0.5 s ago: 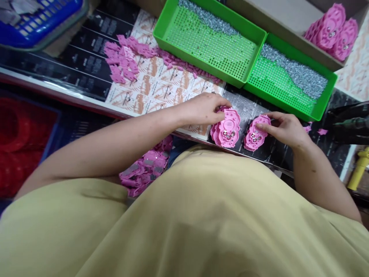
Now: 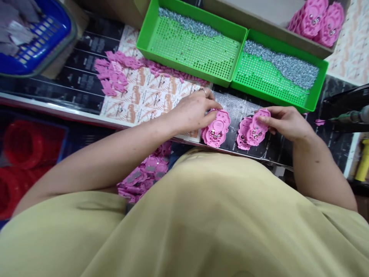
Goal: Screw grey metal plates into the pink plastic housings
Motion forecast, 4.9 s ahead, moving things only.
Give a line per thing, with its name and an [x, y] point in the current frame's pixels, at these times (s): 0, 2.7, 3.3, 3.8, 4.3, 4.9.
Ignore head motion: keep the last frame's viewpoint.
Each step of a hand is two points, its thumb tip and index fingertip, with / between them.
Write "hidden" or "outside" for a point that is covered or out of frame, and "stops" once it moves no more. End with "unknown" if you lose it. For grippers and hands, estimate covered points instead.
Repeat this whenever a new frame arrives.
pink plastic housing: [218, 128] [197, 106] [153, 119] [159, 120] [170, 119] hidden
pink plastic housing: hidden hidden [185, 120] [185, 120] [185, 120] [209, 121]
pink plastic housing: hidden [219, 127] [218, 130] [218, 123] [216, 122] [227, 132]
pink plastic housing: [258, 127] [285, 141] [274, 149] stops
left hand: [214, 112]/[221, 110] [199, 121]/[203, 88] [153, 129]/[163, 118] [157, 126]/[172, 115] [184, 131]/[178, 101] [211, 138]/[213, 109]
right hand: [257, 118]/[254, 116] [289, 134]/[298, 128] [227, 127]/[213, 121] [225, 125]/[228, 109] [217, 136]/[215, 110] [262, 129]/[256, 111]

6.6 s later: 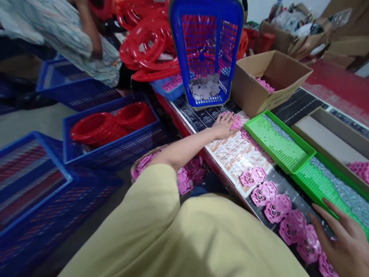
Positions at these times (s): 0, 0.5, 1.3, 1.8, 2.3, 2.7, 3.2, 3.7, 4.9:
grey metal plate: hidden hidden hidden hidden [261, 167] [254, 178] stops
grey metal plate: hidden hidden hidden hidden hidden hidden [250, 172] [281, 187] hidden
grey metal plate: hidden hidden hidden [232, 97] [251, 159] [239, 161] [243, 165] [264, 185] [273, 203]
left hand: [239, 130]/[236, 115] [209, 96]/[206, 91] unknown
right hand: [308, 219]/[313, 202] [309, 218]/[316, 202] [311, 225]/[310, 209] [306, 208]/[305, 200] [263, 170]/[268, 166] [255, 176]/[257, 180] [255, 174]/[255, 171] [279, 183]/[281, 178] [283, 206]/[278, 203]

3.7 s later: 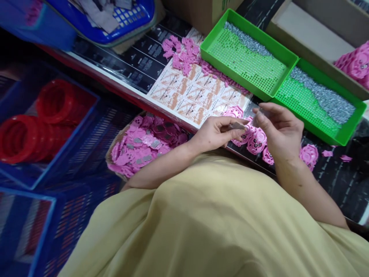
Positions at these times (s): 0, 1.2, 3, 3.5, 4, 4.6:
grey metal plate: [255, 119] hidden [241, 137] stops
grey metal plate: [237, 125] [250, 140] [256, 145] stops
grey metal plate: hidden hidden hidden hidden [218, 63] [292, 140]
left hand: [254, 131]/[245, 130] [254, 147]/[253, 124] unknown
right hand: [253, 116]/[256, 109] [260, 140]/[256, 138] [295, 141]/[304, 133] [283, 154]/[282, 153] [281, 148]/[279, 147] [307, 157]/[311, 150]

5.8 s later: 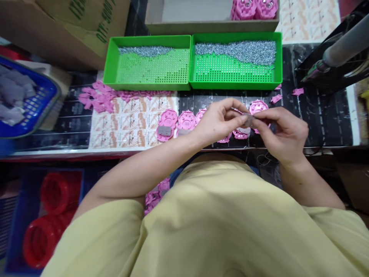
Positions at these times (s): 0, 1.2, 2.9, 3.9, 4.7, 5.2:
pink plastic housing: [258, 113] [258, 113] [258, 113] [258, 113] [237, 107] [237, 106]
grey metal plate: [248, 120] [274, 118] [241, 111] stops
grey electric screwdriver: [341, 52] [341, 52] [357, 84] outside [363, 53] [347, 54]
left hand: [251, 115]/[246, 113] [233, 114]/[236, 118] [206, 126]/[211, 115] [247, 130]/[256, 122] [239, 114]/[234, 112] [238, 116]/[235, 112]
right hand: [251, 124]/[252, 116] [277, 115]/[275, 113] outside [354, 58]/outside unknown

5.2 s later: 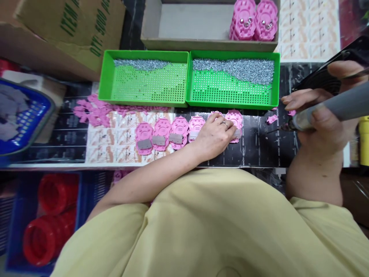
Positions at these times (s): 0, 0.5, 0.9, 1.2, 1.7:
grey electric screwdriver: [337, 108] [337, 106] [336, 105] [334, 100] [322, 15]
right hand: [310, 116]/[336, 71] [310, 112]/[338, 75] [311, 114]/[338, 73] [323, 107]/[328, 66] [269, 13]/outside

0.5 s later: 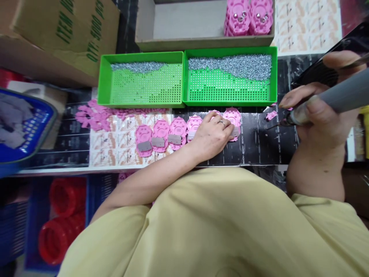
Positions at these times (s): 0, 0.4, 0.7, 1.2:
grey electric screwdriver: [336, 99] [334, 98] [332, 93] [317, 2]
right hand: [308, 107]/[336, 65] [309, 109]/[336, 64] [321, 101]/[325, 57] [259, 4]/outside

